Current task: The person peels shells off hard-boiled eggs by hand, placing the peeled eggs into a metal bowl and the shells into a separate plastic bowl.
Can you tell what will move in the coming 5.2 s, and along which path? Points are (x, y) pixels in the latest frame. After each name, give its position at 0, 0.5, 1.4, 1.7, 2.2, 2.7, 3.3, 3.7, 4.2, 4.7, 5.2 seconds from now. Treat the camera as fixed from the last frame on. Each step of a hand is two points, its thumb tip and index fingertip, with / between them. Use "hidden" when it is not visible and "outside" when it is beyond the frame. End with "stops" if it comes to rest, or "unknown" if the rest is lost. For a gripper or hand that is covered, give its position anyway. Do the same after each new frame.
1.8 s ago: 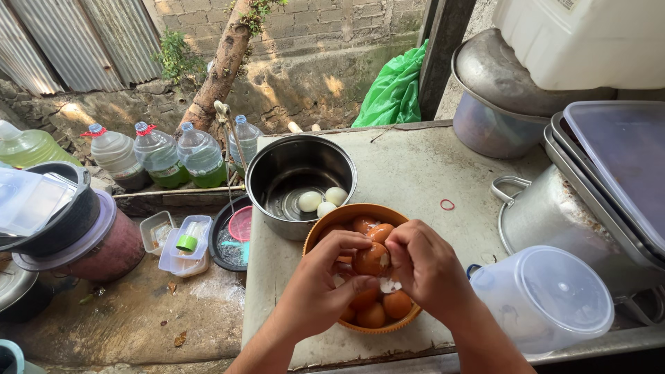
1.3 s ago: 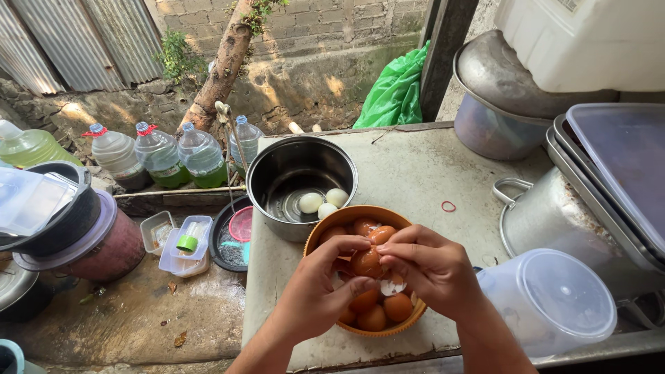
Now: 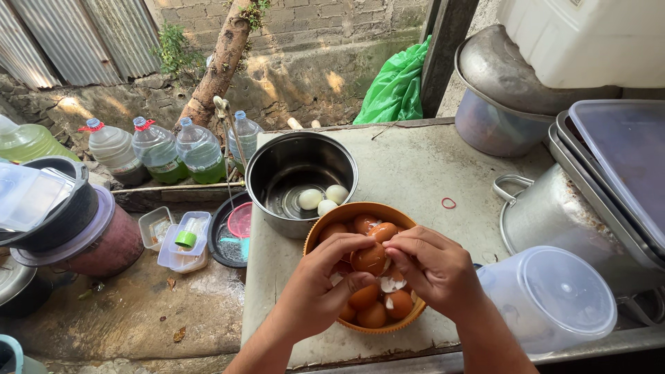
hard-boiled egg: (369, 259) (371, 257) (366, 263) (359, 251) (364, 256) (360, 243) (366, 251) (361, 245) (363, 260) stops
left hand: (372, 280)/(374, 241) (369, 278)/(369, 253) (378, 289)/(368, 249) (370, 276)/(360, 236) (374, 279)/(361, 239) (365, 264)/(357, 225) (373, 272)/(366, 233) (368, 267)/(363, 229) (381, 287)/(349, 248) (376, 286)/(358, 248) (380, 292)/(351, 255)
right hand: (390, 251)/(390, 244) (399, 235)/(401, 228) (383, 246)/(388, 240) (400, 248)/(384, 242) (385, 265)/(382, 263) (391, 253)/(388, 244) (384, 266)/(386, 264) (393, 245)/(386, 238) (380, 256)/(384, 250) (397, 248)/(386, 241) (381, 257)/(385, 251)

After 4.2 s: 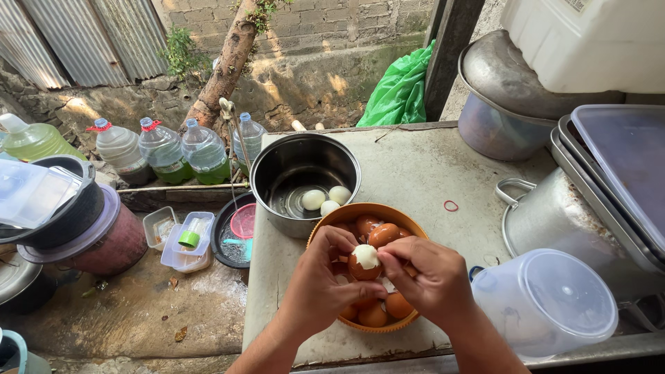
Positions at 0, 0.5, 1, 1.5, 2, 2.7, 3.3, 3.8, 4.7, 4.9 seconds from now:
left hand: (383, 288)/(351, 249) (377, 287)/(359, 250) (381, 293)/(353, 257) (376, 288)/(359, 255) (379, 289)/(373, 247) (373, 277)/(365, 237) (365, 268)/(379, 240) (365, 271)/(380, 239) (361, 277)/(367, 249) (358, 271)/(361, 230)
right hand: (382, 258)/(385, 252) (398, 250)/(387, 243) (383, 258)/(386, 252) (392, 244)/(384, 234) (389, 259)/(392, 250) (394, 256)/(383, 240) (388, 257)/(393, 250) (397, 260)/(391, 246) (391, 257)/(385, 244) (393, 257)/(385, 246)

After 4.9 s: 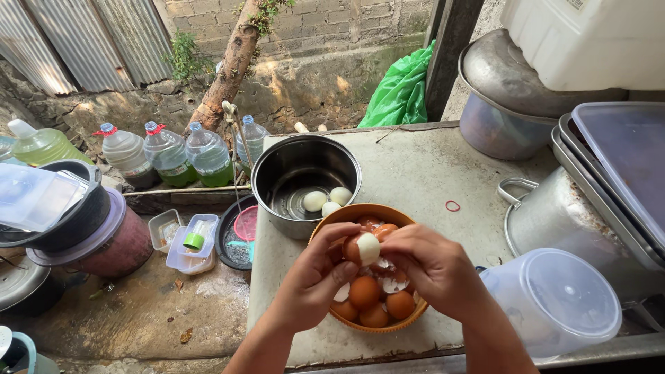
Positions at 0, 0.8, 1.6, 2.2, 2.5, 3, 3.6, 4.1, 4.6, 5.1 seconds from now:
hard-boiled egg: (363, 249) (366, 252) (373, 248) (358, 237) (363, 239) (368, 246) (368, 244) (386, 262) (363, 270) (373, 269)
left hand: (358, 271)/(360, 230) (369, 273)/(365, 239) (362, 256)/(371, 228) (348, 246)/(357, 221) (350, 246)/(357, 221) (372, 265)/(367, 231) (362, 255)/(363, 228) (384, 282)/(384, 245) (386, 286)/(377, 256) (389, 284)/(377, 250)
right hand: (393, 258)/(385, 246) (384, 262)/(386, 257) (395, 264)/(382, 252) (390, 267)/(386, 261) (392, 259)/(387, 242) (383, 262)/(388, 262) (384, 266)/(382, 236) (405, 244)/(407, 240) (414, 232)/(409, 229) (388, 264)/(384, 251)

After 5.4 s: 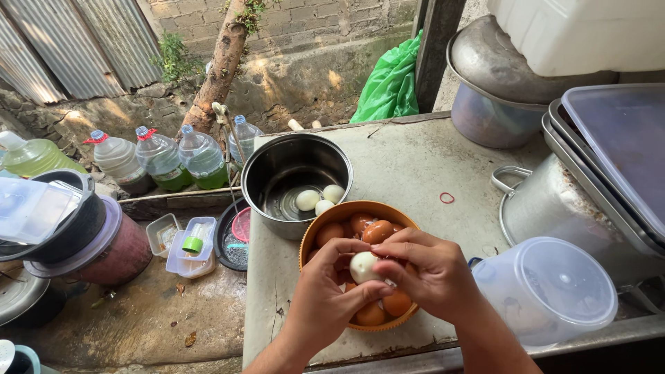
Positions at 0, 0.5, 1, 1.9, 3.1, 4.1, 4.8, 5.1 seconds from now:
hard-boiled egg: (367, 268) (371, 260) (366, 263) (367, 265) (371, 255) (343, 287) (345, 294) (355, 263)
left hand: (386, 285)/(371, 252) (377, 282)/(376, 249) (382, 282)/(376, 253) (385, 282)/(369, 238) (376, 281)/(377, 246) (341, 256)/(349, 237) (339, 309)/(337, 288) (355, 262)/(359, 235)
right hand: (380, 267)/(377, 248) (402, 237)/(399, 234) (440, 225)/(427, 221) (380, 249)/(381, 240) (384, 260)/(378, 242) (402, 251)/(390, 239) (383, 312)/(374, 285) (381, 304)/(377, 277)

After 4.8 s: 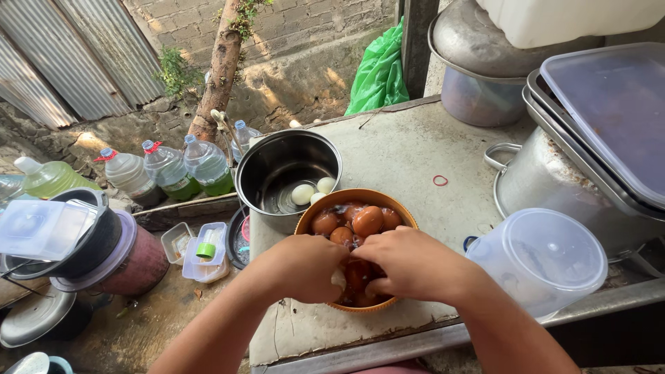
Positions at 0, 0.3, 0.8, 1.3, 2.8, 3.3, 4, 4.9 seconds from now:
hard-boiled egg: (337, 279) (342, 248) (318, 199) (306, 182) stops
brown hard-boiled egg: hidden hidden (363, 264) (368, 261) (381, 195) (377, 211) (384, 213) (362, 219)
left hand: (333, 294)/(331, 275) (343, 248)/(348, 223) (324, 207)/(336, 193) (312, 190)/(309, 177) (348, 236)/(344, 197) (329, 229)/(345, 202) (336, 232)/(350, 203) (345, 233)/(353, 203)
right hand: (374, 294)/(366, 270) (374, 287)/(369, 262) (366, 280)/(359, 256) (375, 275)/(372, 253) (383, 216)/(380, 181) (374, 231)/(386, 208) (370, 222)/(369, 208) (360, 247)/(350, 225)

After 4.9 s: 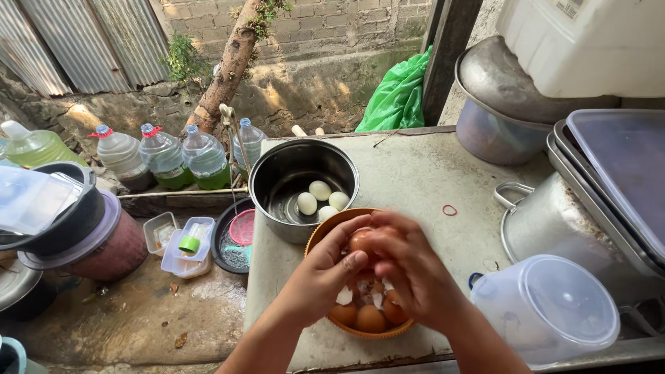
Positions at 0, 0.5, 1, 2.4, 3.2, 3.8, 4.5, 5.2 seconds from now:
brown hard-boiled egg: (363, 244) (363, 243) (362, 244) (359, 252) (365, 250) (370, 248) (370, 257) (367, 247)
brown hard-boiled egg: (387, 240) (391, 238) (382, 246) (396, 248) (381, 288) hidden hidden hidden
left hand: (365, 252)/(373, 221) (364, 251)/(372, 219) (367, 256)/(374, 221) (370, 254)/(369, 234) (342, 241)/(344, 233) (368, 269)/(370, 228) (368, 278)/(380, 236) (361, 264)/(364, 232)
right hand: (380, 269)/(374, 246) (377, 262)/(373, 240) (377, 271)/(375, 233) (385, 269)/(385, 235) (389, 305)/(375, 277) (391, 258)/(381, 241) (389, 262)/(393, 261) (394, 258)/(387, 242)

